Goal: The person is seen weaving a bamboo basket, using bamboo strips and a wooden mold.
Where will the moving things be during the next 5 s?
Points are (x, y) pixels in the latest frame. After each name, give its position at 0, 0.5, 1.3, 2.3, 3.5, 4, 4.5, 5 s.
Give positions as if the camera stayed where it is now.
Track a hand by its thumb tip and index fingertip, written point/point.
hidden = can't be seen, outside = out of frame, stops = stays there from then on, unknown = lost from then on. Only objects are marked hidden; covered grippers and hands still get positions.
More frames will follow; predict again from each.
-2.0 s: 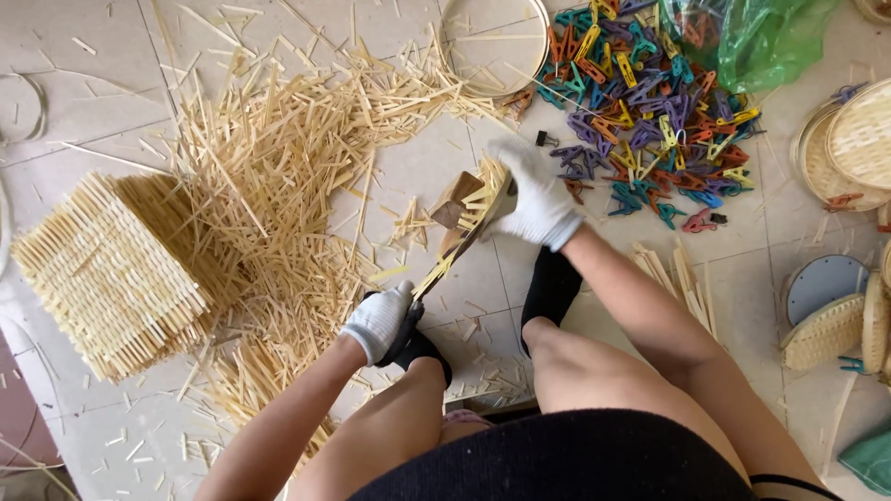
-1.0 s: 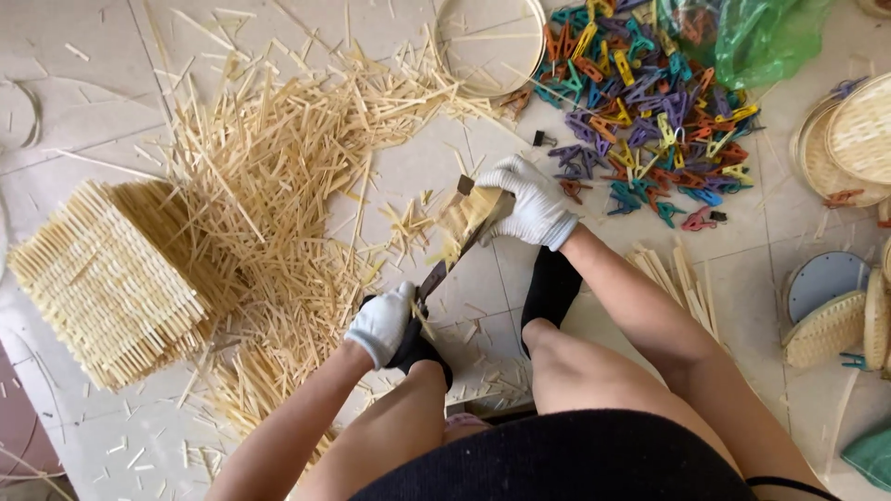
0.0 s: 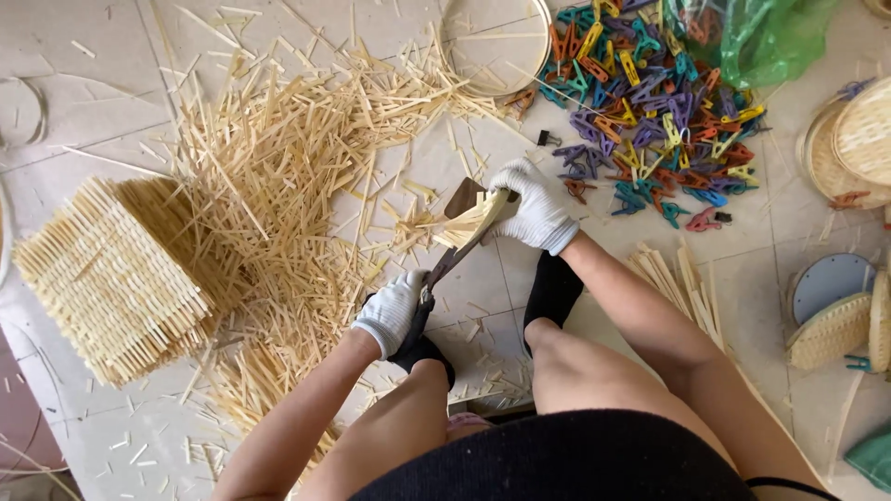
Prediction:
large black scissors: (430, 283) (434, 282) (428, 285) (423, 284) (385, 278) (398, 315) (312, 246) (312, 246)
round wooden mold with block handle: (469, 206) (468, 215) (468, 203) (465, 199) (478, 178) (489, 162) (449, 194) (442, 183)
round woven bamboo tray: (482, 220) (482, 227) (485, 218) (481, 215) (487, 197) (494, 180) (456, 208) (448, 197)
left hand: (427, 296)/(421, 273) (428, 296)/(427, 274) (425, 298)/(416, 283) (423, 299)/(411, 290) (398, 290)/(379, 292) (387, 333)/(391, 321) (441, 233)/(424, 197) (437, 208)/(427, 192)
right hand: (481, 237)/(492, 189) (484, 240)/(489, 199) (487, 236)/(494, 191) (478, 240)/(484, 193) (495, 215)/(507, 162) (495, 194)/(519, 145) (455, 220)/(471, 179) (449, 202)/(460, 174)

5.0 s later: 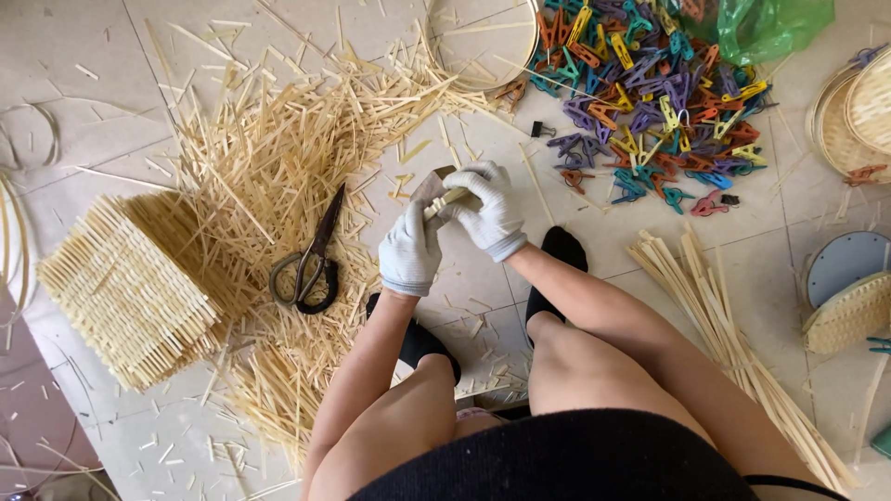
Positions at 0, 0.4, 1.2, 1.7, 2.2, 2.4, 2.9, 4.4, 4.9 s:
large black scissors: (313, 259) (313, 250) (414, 291) (393, 293) (302, 262) stops
round wooden mold with block handle: (437, 192) (449, 206) (461, 208) (462, 209) (470, 223) (459, 219) (460, 254) (456, 254) (442, 246)
round woven bamboo tray: (444, 205) (456, 222) (480, 219) (478, 224) (479, 235) (462, 227) (460, 256) (459, 261) (468, 272)
left hand: (433, 216)/(422, 202) (338, 264)/(301, 250) (424, 306)/(417, 300) (412, 305)/(407, 309) (390, 305)/(393, 302) (479, 347)/(490, 324) (408, 238)/(417, 231) (474, 283)/(484, 245) (458, 251)/(448, 238)
right hand: (443, 210)/(452, 183) (465, 223)/(468, 188) (478, 240)/(484, 182) (477, 242)/(484, 180) (513, 207)/(500, 185) (501, 223)/(503, 190) (496, 246)/(489, 218) (464, 210)/(464, 208) (467, 208)/(463, 207)

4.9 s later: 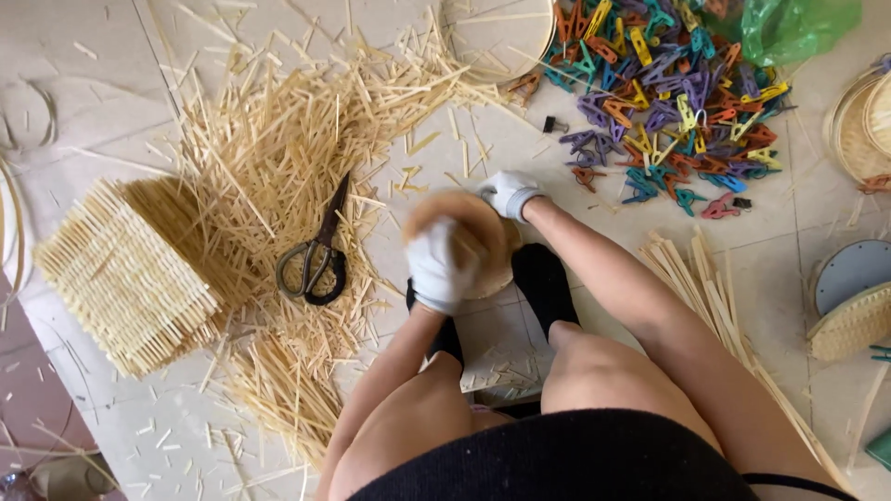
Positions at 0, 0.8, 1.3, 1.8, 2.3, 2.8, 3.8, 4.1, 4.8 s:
round wooden mold with block handle: (454, 239) (302, 203) stops
round woven bamboo tray: (477, 264) (469, 253) (468, 239) (468, 255) (468, 259) (464, 248) (472, 236) stops
left hand: (470, 245)/(459, 231) (423, 249)/(422, 245) (414, 220)/(412, 214) (429, 226)/(416, 227) (429, 225)/(424, 221) (419, 215)/(417, 211) (428, 226)/(423, 222) (433, 224)/(424, 225) (435, 218)/(422, 212)
right hand: (480, 199)/(475, 197) (426, 223)/(431, 222) (501, 195)/(504, 190) (456, 207)/(456, 203) (471, 210)/(476, 200) (485, 205)/(485, 197) (558, 202)/(561, 181) (716, 296)/(750, 289) (646, 202)/(644, 181)

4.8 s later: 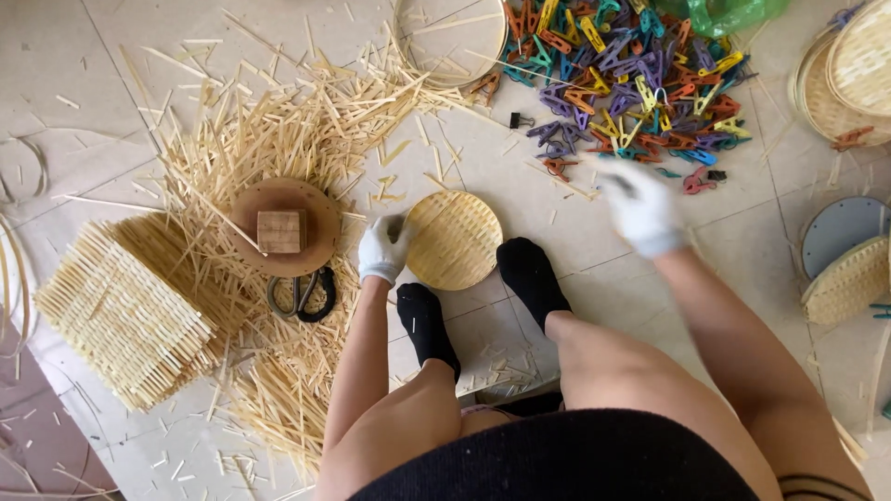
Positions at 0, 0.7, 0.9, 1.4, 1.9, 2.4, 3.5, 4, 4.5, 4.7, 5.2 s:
long thin bamboo strip: (654, 209) (542, 105) (539, 104) (539, 109) (445, 203) (440, 201) (436, 199) (446, 193) (424, 197) (455, 182) (441, 206)
purple plastic clothespin: (543, 132) (543, 132) (543, 132) (543, 132) (543, 132) (543, 132) (441, 188) (415, 199) (420, 253) (421, 257) (436, 295)
left hand: (411, 226)/(398, 222) (409, 237)/(403, 236) (409, 237)/(403, 235) (408, 237)/(407, 217) (414, 225)/(412, 221) (414, 224)/(415, 214) (420, 221)/(417, 211) (408, 220)/(402, 219) (420, 227)/(415, 228) (420, 229)/(414, 233) (424, 259)/(415, 259)
right hand: (605, 183)/(598, 163) (426, 210)/(423, 210) (427, 210)/(424, 209) (428, 208)/(420, 206) (450, 207)/(455, 192) (449, 203)/(448, 199) (440, 195)/(433, 177) (472, 200)/(464, 187) (430, 195)/(435, 184) (480, 180)/(486, 176) (455, 207)/(450, 197)

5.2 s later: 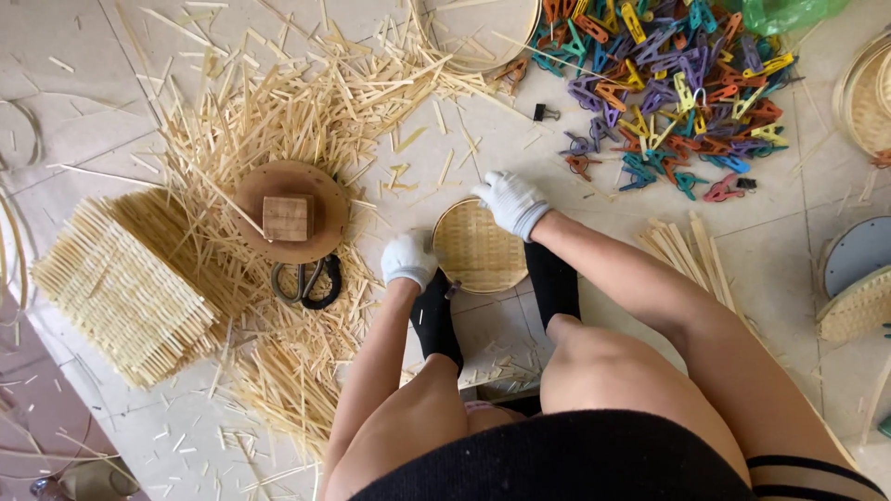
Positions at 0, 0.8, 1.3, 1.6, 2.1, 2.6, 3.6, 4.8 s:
round woven bamboo tray: (482, 245) (482, 234) (475, 235) (475, 238) (465, 214) (473, 226) (471, 232) (474, 244)
long thin bamboo strip: (466, 199) (466, 188) (468, 187) (468, 188) (458, 163) (463, 176) (468, 182) (452, 197)
purple plastic clothespin: (452, 289) (476, 286) (501, 284) (498, 287) hidden hidden hidden hidden
left hand: (444, 253)/(434, 252) (440, 217)/(443, 205) (428, 250)/(428, 201) (425, 240)/(430, 203) (422, 210)/(422, 198) (428, 245)/(420, 200) (435, 205)/(446, 187) (431, 213)/(428, 216)
right hand: (480, 202)/(476, 191) (474, 180)/(475, 174) (494, 199)/(488, 182) (490, 198)/(491, 188) (481, 164)/(488, 162) (482, 183)/(477, 170) (478, 188)/(485, 180) (470, 198)/(469, 195)

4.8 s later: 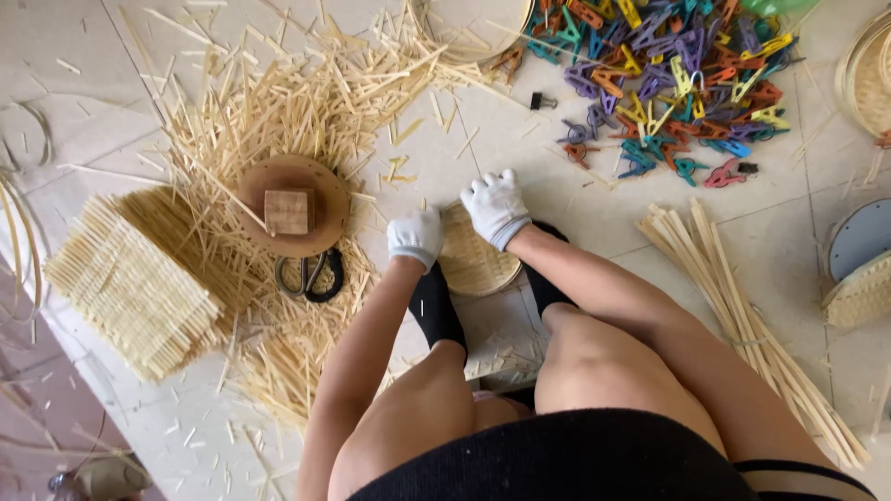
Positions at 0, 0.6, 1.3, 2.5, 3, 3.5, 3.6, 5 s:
round woven bamboo tray: (476, 249) (476, 253) (479, 256) (647, 207) outside outside outside hidden
long thin bamboo strip: (454, 203) (456, 207) (473, 211) hidden hidden hidden hidden hidden
purple plastic clothespin: hidden (474, 210) (465, 215) (727, 223) outside outside outside hidden
left hand: (433, 220)/(431, 223) (437, 222)/(430, 226) (455, 216)/(456, 210) (394, 343)/(396, 324) unknown
right hand: (471, 204)/(470, 201) (469, 210)/(477, 201) (471, 211)/(467, 209) (702, 217)/(686, 214) outside outside/(876, 295) (845, 302)/(825, 296) (697, 230)/(706, 204)

